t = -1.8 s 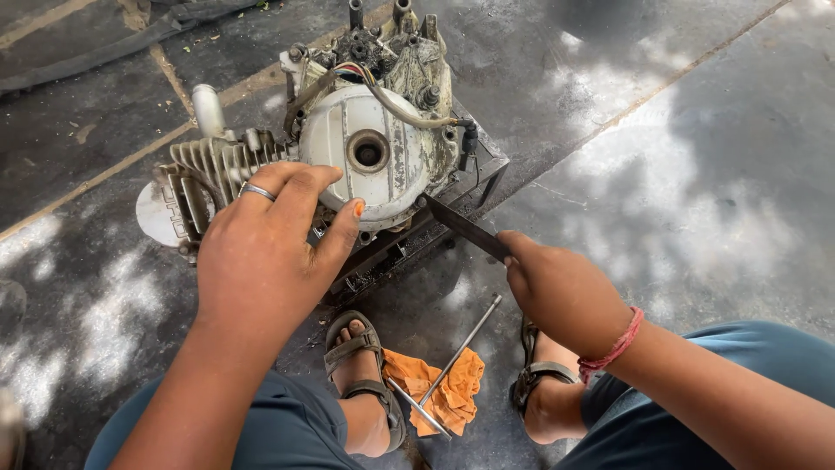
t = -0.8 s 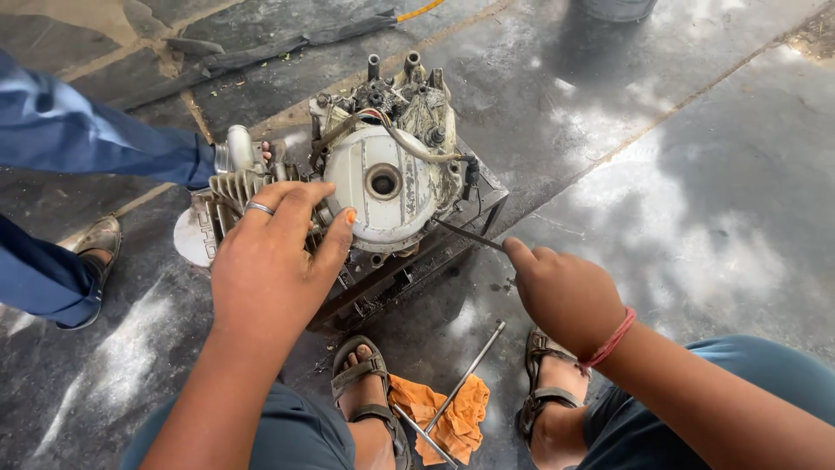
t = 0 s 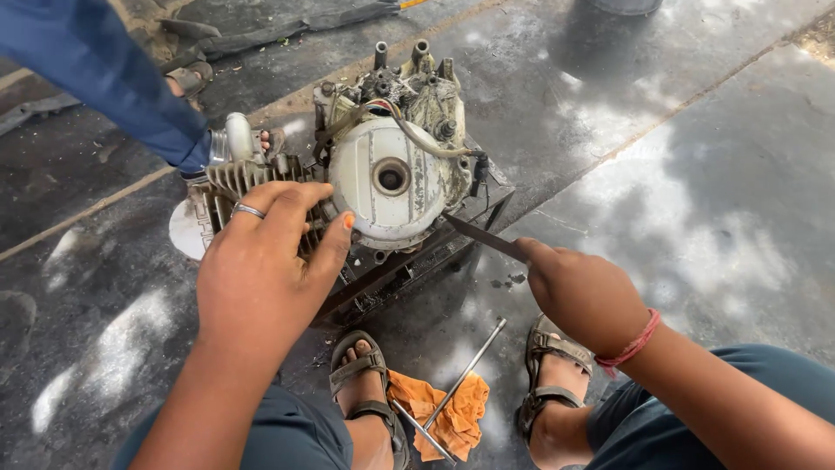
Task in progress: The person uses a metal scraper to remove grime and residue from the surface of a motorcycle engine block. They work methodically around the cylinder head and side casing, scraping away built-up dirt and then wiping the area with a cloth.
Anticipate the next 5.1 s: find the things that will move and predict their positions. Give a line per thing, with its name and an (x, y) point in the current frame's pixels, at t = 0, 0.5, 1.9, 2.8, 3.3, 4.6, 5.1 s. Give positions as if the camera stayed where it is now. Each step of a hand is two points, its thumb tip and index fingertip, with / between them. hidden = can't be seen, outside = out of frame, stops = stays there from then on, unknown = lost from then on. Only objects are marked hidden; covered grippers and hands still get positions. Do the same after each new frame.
flat metal scraper blade: (506, 249) (501, 291) (497, 272) (453, 278) (437, 241) (449, 227) (451, 227)
motorcycle engine block: (363, 175) (360, 174) (380, 172) (380, 170) (374, 168) (352, 177) (363, 179)
left hand: (346, 222)/(322, 193) (351, 229)/(328, 197) (398, 240)/(386, 211) (412, 231)/(401, 199) (399, 228)/(384, 199) (334, 240)/(314, 211) (368, 244)/(348, 218)
right hand: (534, 268)/(521, 241) (508, 290)/(499, 268) (516, 290)/(506, 272) (447, 284)/(443, 270) (426, 248)/(431, 238) (443, 237)/(447, 231) (452, 239)/(449, 231)

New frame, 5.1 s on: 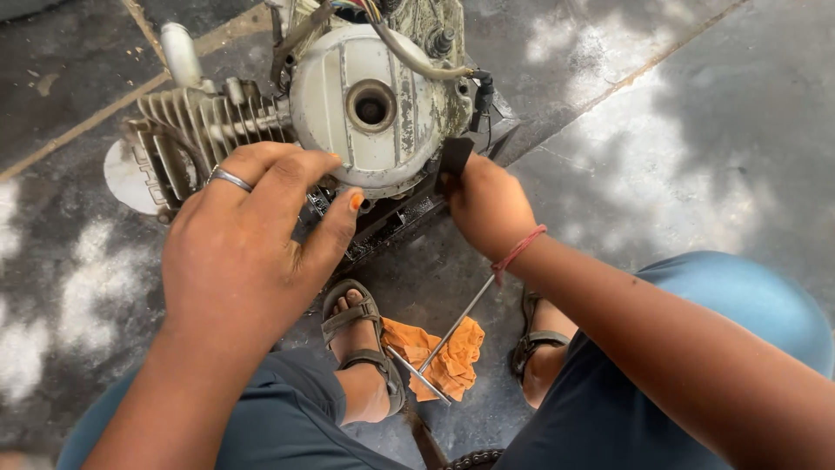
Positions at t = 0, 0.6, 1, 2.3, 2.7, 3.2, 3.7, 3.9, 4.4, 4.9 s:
flat metal scraper blade: (451, 167) (442, 177) (442, 170) (440, 185) (430, 189) (439, 199) (461, 165) (455, 163) (448, 177) (444, 177)
motorcycle engine block: (339, 107) (342, 96) (355, 81) (380, 76) (390, 72) (384, 67) (330, 91) (323, 100) (330, 100) (336, 95)
left hand: (351, 195)/(323, 162) (367, 185)/(341, 153) (363, 185)/(344, 150) (411, 132)/(390, 94) (414, 126)/(391, 95) (428, 121)/(397, 89) (426, 75)/(395, 45) (423, 42)/(388, 10) (440, 29)/outside (439, 31)/(404, 3)
right hand: (453, 182)/(450, 172) (436, 183)/(441, 174) (446, 177)/(450, 161) (449, 204)/(451, 174) (444, 210)/(446, 176) (454, 227)/(450, 194) (457, 184)/(461, 156) (461, 173)/(460, 155) (447, 194)/(446, 170) (445, 183)/(449, 170)

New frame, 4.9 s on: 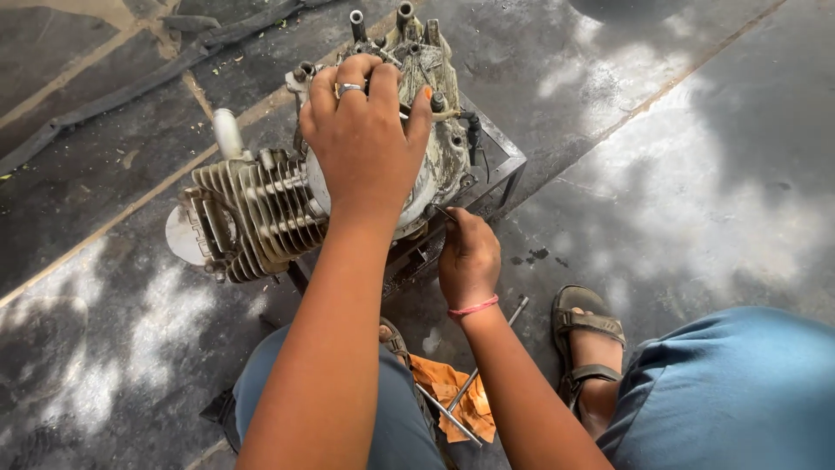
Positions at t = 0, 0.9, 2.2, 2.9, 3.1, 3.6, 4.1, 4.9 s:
flat metal scraper blade: (447, 218) (447, 208) (446, 227) (443, 230) (454, 212) (452, 220) (496, 153) (482, 165)
motorcycle engine block: (342, 157) (363, 151) (371, 150) (375, 148) (374, 149) (377, 152) (394, 150) (405, 136)
left hand: (425, 96)/(394, 78) (425, 100)/(396, 87) (422, 106)/(397, 92) (419, 108)/(397, 95) (418, 108)/(397, 95) (417, 108)/(394, 97) (406, 117)/(393, 99) (379, 134)/(381, 114)
right hand: (450, 223)/(451, 212) (446, 217)/(451, 207) (455, 233)/(453, 213) (453, 232)/(452, 217) (458, 222)/(458, 208) (453, 223)/(454, 211) (503, 164)/(504, 160) (475, 169)/(484, 170)

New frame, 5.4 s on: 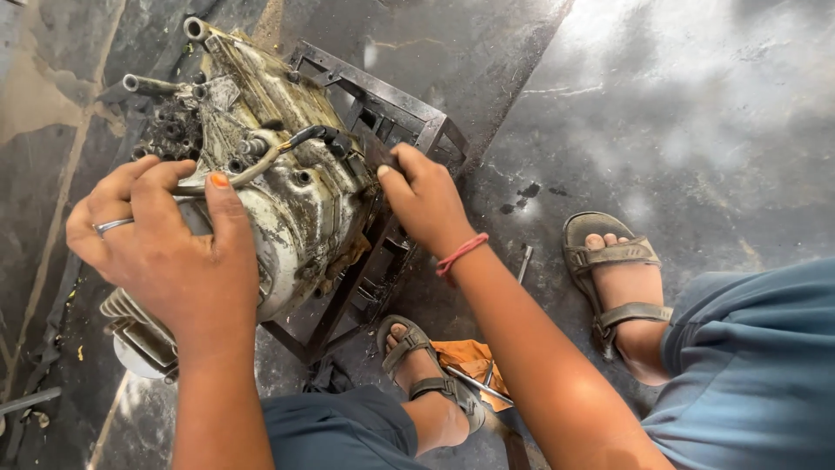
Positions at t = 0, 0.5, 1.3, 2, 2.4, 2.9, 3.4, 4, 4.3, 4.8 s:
flat metal scraper blade: (381, 157) (345, 164) (337, 171) (346, 177) (338, 172) (338, 177) (351, 179) (345, 202) (348, 214) (341, 229)
left hand: (212, 211)/(197, 196) (216, 212)/(202, 195) (215, 209)/(201, 194) (213, 213)/(197, 195) (215, 215)/(201, 198) (207, 223)/(197, 202) (207, 216)/(201, 201) (200, 224)/(195, 206) stops
right hand: (378, 174)/(382, 172) (350, 171)/(366, 166) (338, 188)/(341, 172) (365, 184)/(353, 166) (357, 180)/(342, 162) (361, 189)/(342, 168) (373, 189)/(353, 172) (379, 216)/(355, 190) (369, 226)/(355, 204) (374, 243)/(351, 225)

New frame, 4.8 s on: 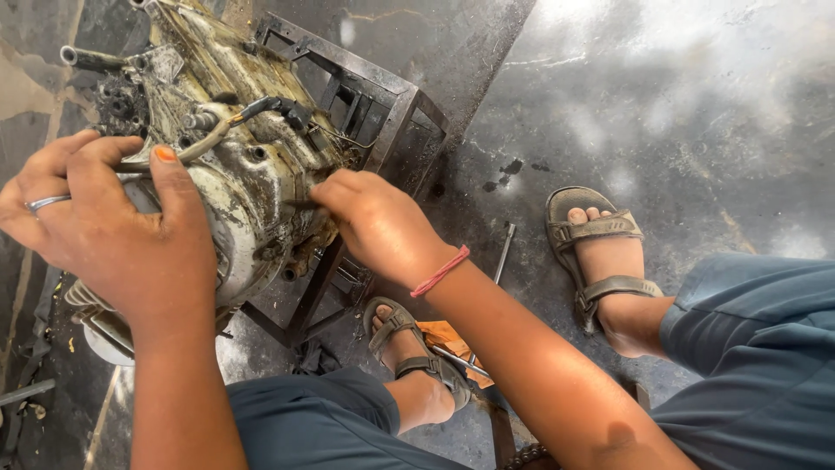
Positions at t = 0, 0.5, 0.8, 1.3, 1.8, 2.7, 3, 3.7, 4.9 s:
flat metal scraper blade: (305, 204) (310, 206) (306, 257) (348, 258) (332, 259) (332, 257) (344, 252) (349, 179) (391, 228)
motorcycle engine block: (211, 170) (211, 170) (207, 174) (203, 186) (202, 192) (215, 184) (210, 178) (205, 185) (193, 201)
left hand: (154, 202)/(147, 186) (147, 201)/(141, 183) (149, 191)/(137, 172) (149, 186)/(137, 171) (154, 186)/(138, 168) (157, 194)/(140, 179) (154, 200)/(144, 182) (159, 193)/(145, 178) (162, 182)/(134, 165)
right hand: (342, 218)/(316, 199) (332, 215)/(320, 198) (324, 264)/(316, 250) (351, 201)/(353, 203) (343, 207)/(342, 205) (343, 204)/(337, 207) (349, 198)/(342, 200) (345, 179)/(357, 177) (354, 192)/(354, 195)

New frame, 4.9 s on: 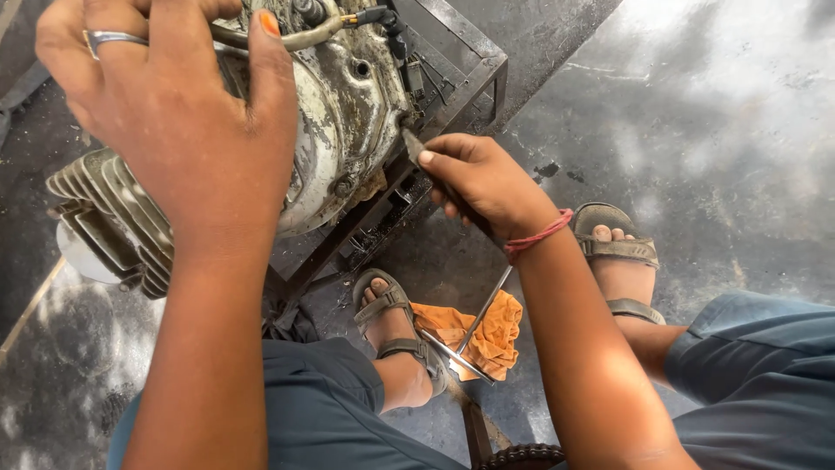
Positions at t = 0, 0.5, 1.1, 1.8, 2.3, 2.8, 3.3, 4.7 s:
flat metal scraper blade: (454, 198) (459, 204) (430, 243) (436, 244) (440, 237) (465, 151) (438, 225) (401, 212)
motorcycle engine block: (277, 104) (281, 103) (287, 93) (290, 90) (276, 112) (277, 106) (283, 100) (284, 107)
left hand: (246, 70)/(226, 37) (236, 81)/(222, 46) (239, 76)/(230, 48) (234, 71)/(230, 55) (234, 74)/(229, 50) (240, 73)/(233, 38) (229, 88)/(225, 65) (232, 86)/(231, 68)
right hand: (429, 148)/(419, 153) (432, 139)/(419, 163) (407, 139)/(407, 158) (408, 149)/(399, 171) (421, 132)/(413, 154) (463, 83)/(452, 111) (430, 131)/(416, 157) (416, 139)/(400, 163)

